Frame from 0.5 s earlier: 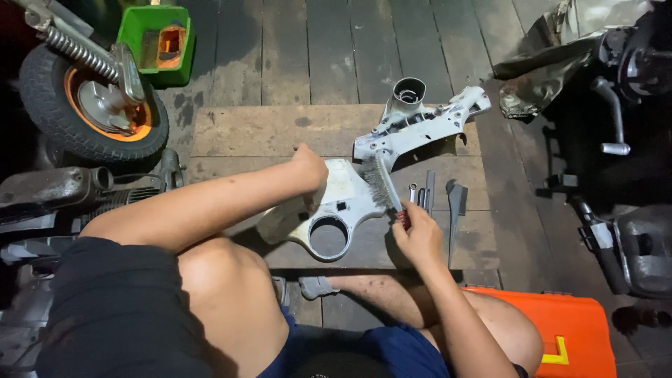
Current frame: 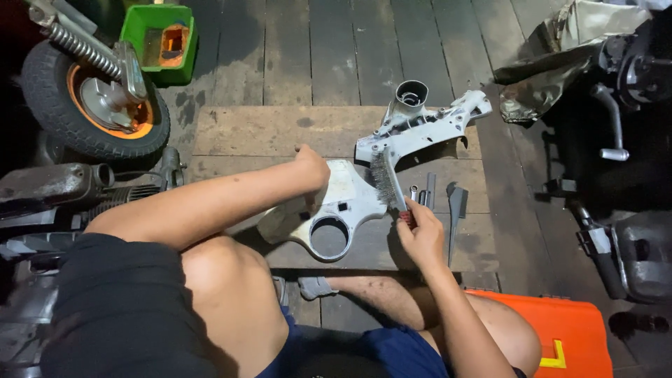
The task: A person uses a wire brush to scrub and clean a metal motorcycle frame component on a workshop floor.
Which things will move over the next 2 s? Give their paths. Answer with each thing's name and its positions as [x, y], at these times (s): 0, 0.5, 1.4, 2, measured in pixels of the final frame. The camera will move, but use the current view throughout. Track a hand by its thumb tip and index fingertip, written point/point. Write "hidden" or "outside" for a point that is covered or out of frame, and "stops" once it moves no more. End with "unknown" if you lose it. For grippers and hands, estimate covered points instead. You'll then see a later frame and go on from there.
left hand: [305, 201]/[311, 179] [313, 205]/[313, 178] [308, 197]/[326, 162] [309, 188]/[327, 161]

